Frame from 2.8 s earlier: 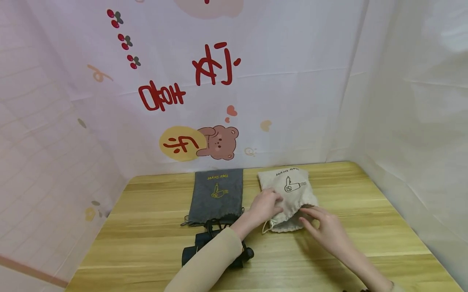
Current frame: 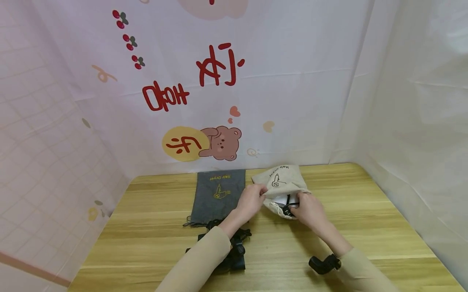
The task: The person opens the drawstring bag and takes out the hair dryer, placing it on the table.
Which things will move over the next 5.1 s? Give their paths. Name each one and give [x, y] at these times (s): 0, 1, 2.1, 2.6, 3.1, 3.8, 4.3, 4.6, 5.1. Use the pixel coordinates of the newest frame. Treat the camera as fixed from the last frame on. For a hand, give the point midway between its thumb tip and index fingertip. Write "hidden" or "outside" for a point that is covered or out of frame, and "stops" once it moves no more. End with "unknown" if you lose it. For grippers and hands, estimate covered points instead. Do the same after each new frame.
white hair dryer: [284, 203] [285, 202] [287, 204] [287, 208] [289, 212] [287, 214] [290, 218] stops
left hand: [269, 195] [272, 197] [271, 200] [269, 202] [270, 213] [265, 202] stops
right hand: [296, 209] [294, 204] [296, 202] [299, 212] [299, 212] [303, 217] stops

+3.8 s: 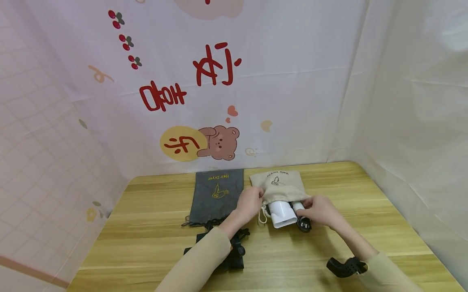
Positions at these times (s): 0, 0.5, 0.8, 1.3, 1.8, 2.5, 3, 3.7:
white hair dryer: [285, 213] [288, 217] [288, 217] [289, 215] [293, 218] [299, 230] [296, 242] [298, 253]
right hand: [301, 215] [302, 216] [302, 214] [302, 216] [310, 218] [316, 220] [310, 230] [304, 233]

